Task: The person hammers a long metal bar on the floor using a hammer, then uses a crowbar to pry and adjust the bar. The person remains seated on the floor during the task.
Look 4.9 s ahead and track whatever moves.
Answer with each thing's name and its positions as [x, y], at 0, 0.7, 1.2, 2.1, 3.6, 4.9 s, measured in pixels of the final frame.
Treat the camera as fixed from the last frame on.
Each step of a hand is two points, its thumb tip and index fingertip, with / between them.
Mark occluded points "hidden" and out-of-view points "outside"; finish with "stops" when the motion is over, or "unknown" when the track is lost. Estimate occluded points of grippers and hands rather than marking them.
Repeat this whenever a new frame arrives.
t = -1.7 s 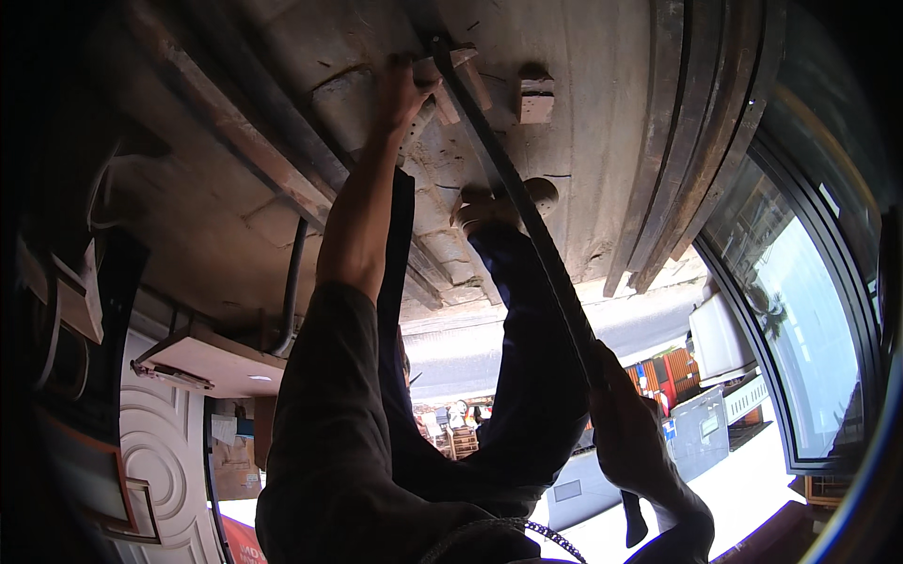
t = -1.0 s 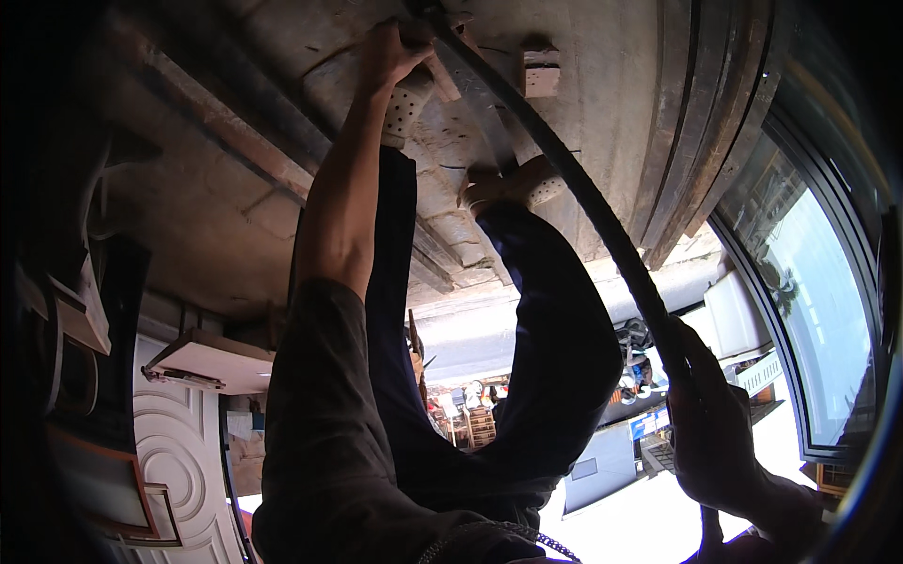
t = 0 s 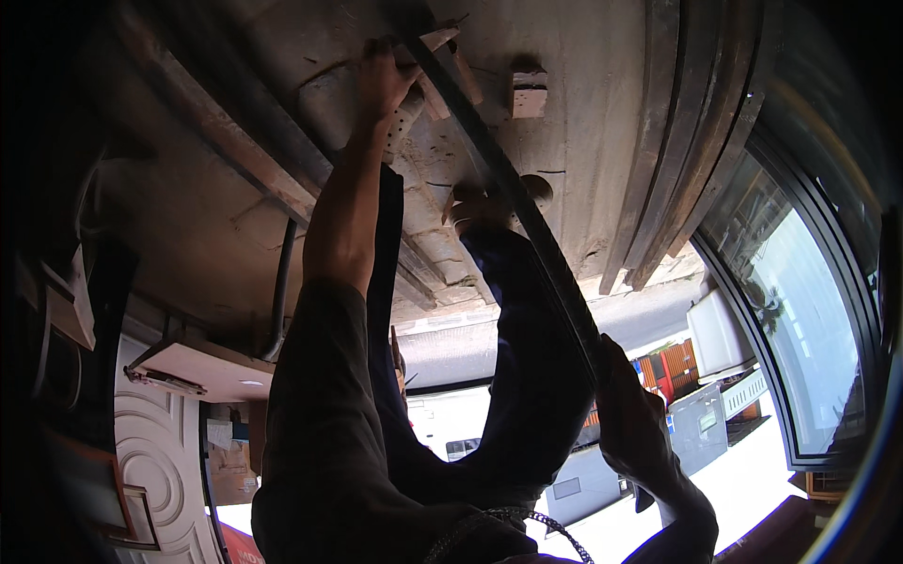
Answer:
long ribbed steel crowbar: [536, 233] [569, 252] [544, 244] [498, 204] [506, 233] [468, 216]
small wooden block: [426, 44] [422, 71] [442, 66] [432, 71] [445, 68] [445, 68]
left hand: [422, 65]/[396, 42] [419, 84]/[414, 90] [455, 78]/[462, 96] [422, 81]/[425, 84] [532, 326]/[518, 282] [499, 299]/[481, 267]
right hand: [601, 418]/[608, 351] [624, 430]/[625, 381] [589, 409]/[590, 358] [536, 306]/[545, 294] [531, 334]/[542, 339] [505, 305]/[515, 309]

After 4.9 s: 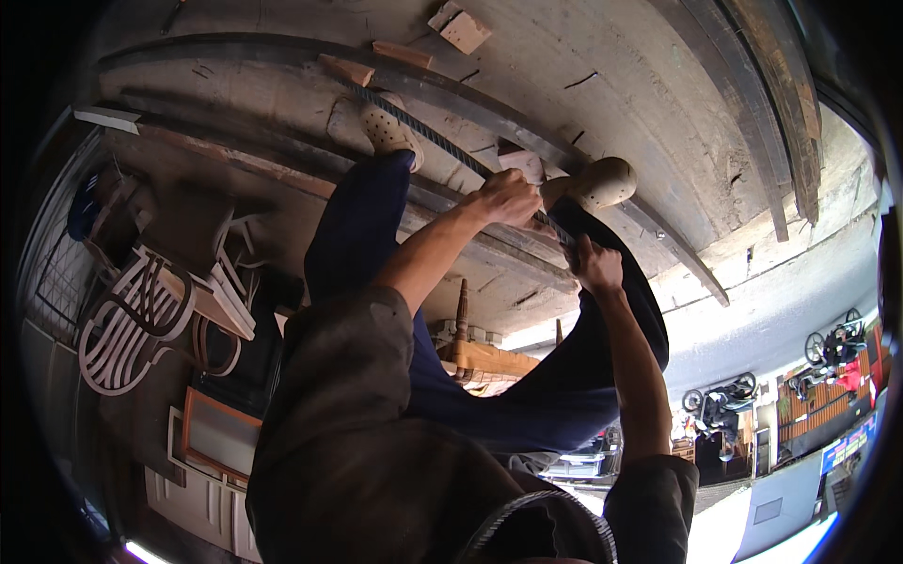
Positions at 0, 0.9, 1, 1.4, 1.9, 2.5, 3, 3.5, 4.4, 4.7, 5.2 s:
long ribbed steel crowbar: [463, 158] [478, 122] [458, 126] [460, 163] [443, 163] [442, 156] [443, 166] [464, 169] [436, 190] stops
small wooden block: [347, 69] [347, 69] [347, 69] [347, 69] [340, 77] [326, 90] [318, 83] [319, 73] stops
left hand: [544, 238]/[513, 206] [581, 245]/[542, 213] [580, 212]/[540, 179] [377, 138]/[370, 145] [371, 92]/[354, 96] [346, 93]/[329, 95] [346, 87]/[324, 82] [343, 79]/[324, 73] [346, 83]/[331, 78] [348, 84]/[338, 78] [343, 74]/[328, 69]
right hand: [566, 247]/[582, 249] [599, 228]/[609, 234] [592, 216]/[603, 219] [580, 285]/[599, 292] [560, 356]/[577, 378] [542, 381]/[560, 405] [521, 412]/[537, 426] [556, 368]/[570, 380] [511, 431]/[533, 417] [500, 445]/[523, 448] [505, 420]/[524, 440]

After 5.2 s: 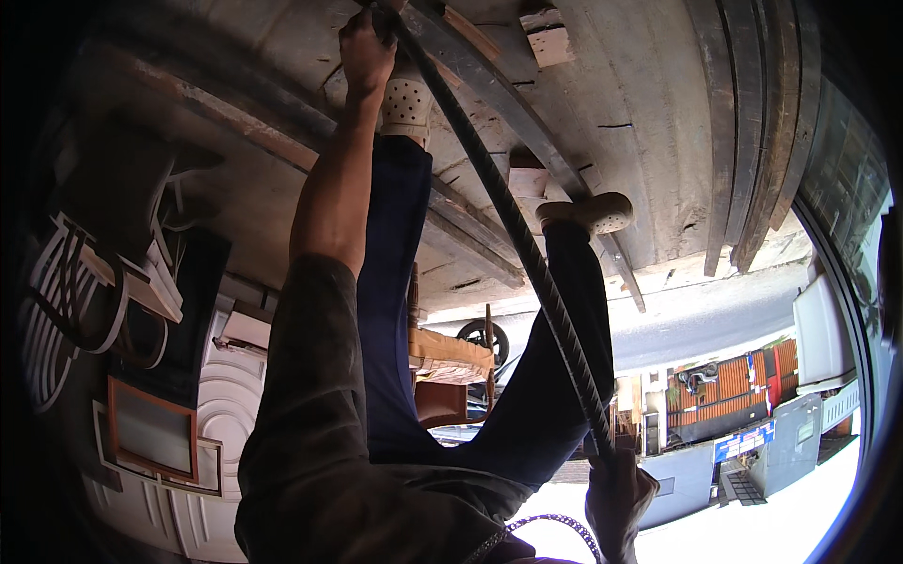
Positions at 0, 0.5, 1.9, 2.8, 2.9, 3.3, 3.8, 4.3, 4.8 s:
long ribbed steel crowbar: [516, 228] [514, 210] [521, 174] [521, 186] [519, 185] [510, 152] [514, 128] [508, 128] [499, 129]
left hand: [394, 25]/[378, 12] [405, 31]/[385, 19] [578, 253]/[577, 218] [593, 275]/[574, 262] [592, 274]/[573, 262] [593, 224]/[568, 213] [593, 165]/[582, 133] [577, 156]/[558, 130] [566, 175]/[526, 161]
right hand: [593, 455]/[607, 466] [593, 424]/[605, 438] [605, 340]/[622, 352] [584, 276]/[595, 284] [583, 274]/[594, 283] [576, 225]/[587, 216] [577, 206]/[595, 186] [566, 199]/[584, 183] [569, 210]/[585, 204]

